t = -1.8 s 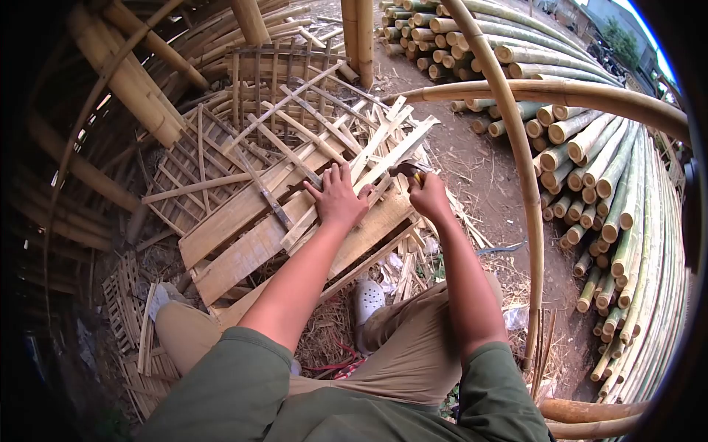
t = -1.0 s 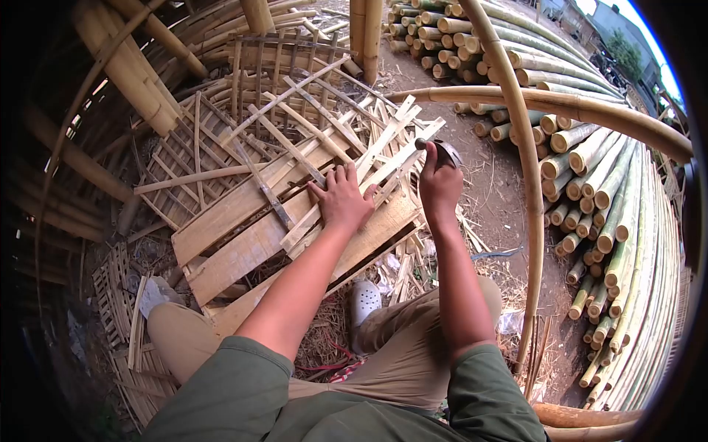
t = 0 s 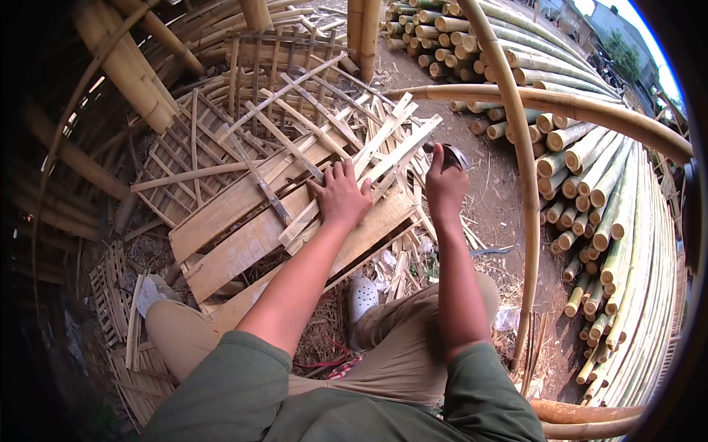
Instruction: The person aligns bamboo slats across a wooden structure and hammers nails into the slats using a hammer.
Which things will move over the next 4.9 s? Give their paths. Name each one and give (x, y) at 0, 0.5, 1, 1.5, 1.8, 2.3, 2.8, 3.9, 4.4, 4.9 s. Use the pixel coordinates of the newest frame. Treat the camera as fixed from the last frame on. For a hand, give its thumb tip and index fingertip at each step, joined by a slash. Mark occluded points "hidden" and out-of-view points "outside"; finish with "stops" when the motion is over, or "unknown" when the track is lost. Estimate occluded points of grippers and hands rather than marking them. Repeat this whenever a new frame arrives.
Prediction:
claw hammer with yellow and black handle: (446, 161) (441, 160) (436, 165) (447, 159) (406, 179) (431, 182) (417, 171) (410, 198) (419, 201) (431, 181)
right hand: (437, 145)/(432, 154) (432, 148)/(429, 161) (427, 151)/(425, 161) (440, 144)/(435, 153) (395, 172)/(402, 178) (450, 177)/(425, 175) (399, 165)/(402, 180) (414, 207)/(412, 221) (417, 210)/(415, 226) (425, 196)/(421, 210)

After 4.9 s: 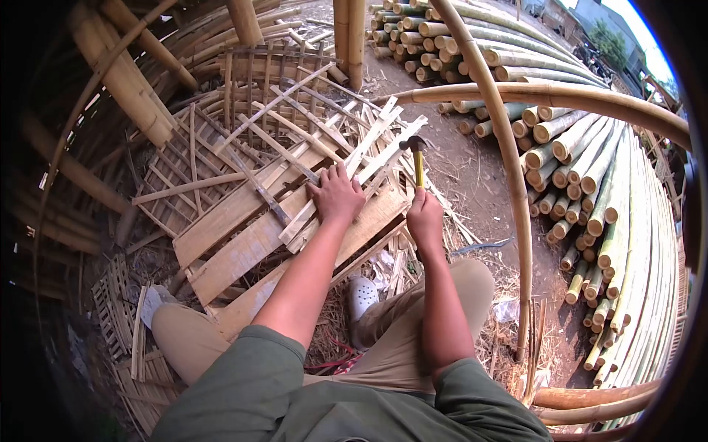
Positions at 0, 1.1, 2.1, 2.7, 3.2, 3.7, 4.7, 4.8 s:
claw hammer with yellow and black handle: (419, 177) (401, 191) (413, 186) (404, 192) (420, 190) (425, 194) (439, 192) (445, 192)
bamboo slat lattice frame: (320, 154) (319, 154) (320, 154) (320, 153) (330, 152) (304, 152) (300, 179) (300, 184)
left hand: (352, 178)/(337, 164) (353, 178)/(338, 163) (352, 179)/(337, 163) (356, 179)/(338, 161) (366, 206)/(354, 196) (324, 172)/(311, 169) (286, 238)/(278, 225) (297, 249)/(286, 235)
right hand: (414, 190)/(412, 205) (400, 199)/(402, 214) (410, 200)/(408, 213) (400, 201)/(403, 217) (418, 191)/(407, 210) (424, 193)/(413, 212) (439, 193)/(425, 210) (441, 193)/(427, 209)

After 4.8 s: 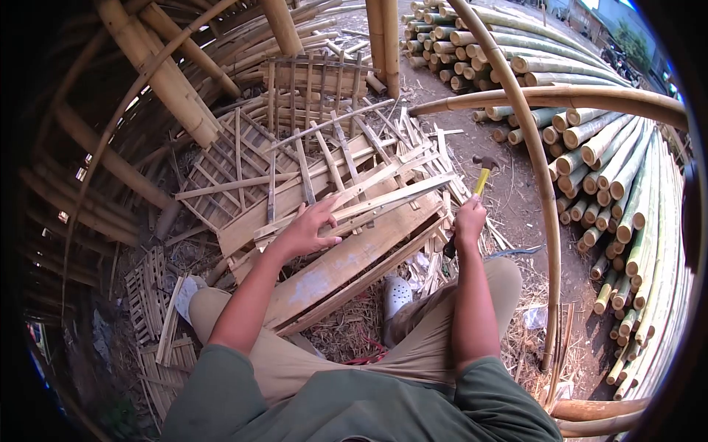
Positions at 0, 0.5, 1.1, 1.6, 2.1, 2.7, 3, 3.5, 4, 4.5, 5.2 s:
claw hammer with yellow and black handle: (477, 192) (468, 193) (469, 207) (465, 206) (464, 208) (461, 206) (465, 196) (363, 261) (350, 260) (356, 258) (356, 258)
left hand: (338, 241)/(329, 228) (333, 222)/(331, 207) (339, 229)/(335, 214) (339, 227)/(333, 208) (338, 225)/(335, 208) (332, 225)/(341, 210) (335, 227)/(341, 208) (299, 212)/(304, 199) (324, 259)/(326, 235) (315, 234)/(322, 215) (350, 249)/(330, 209)
right hand: (474, 193)/(460, 209) (465, 194)/(455, 211) (460, 204)/(456, 218) (456, 203)/(453, 219) (456, 202)/(451, 219) (448, 198)/(449, 218) (464, 199)/(454, 211) (370, 263)/(380, 255) (361, 253)/(365, 245) (426, 198)/(452, 185) (420, 201)/(452, 179)

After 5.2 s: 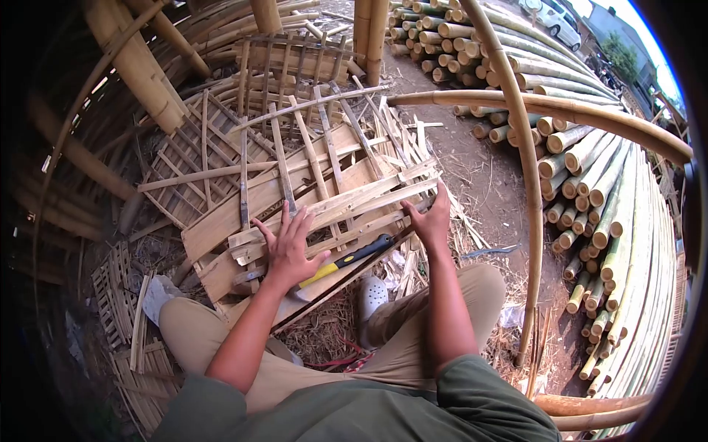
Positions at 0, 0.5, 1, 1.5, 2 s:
left hand: (329, 256)/(308, 211) (328, 253)/(317, 214) (327, 252)/(319, 215) (327, 252)/(320, 220) (346, 209)/(353, 199)

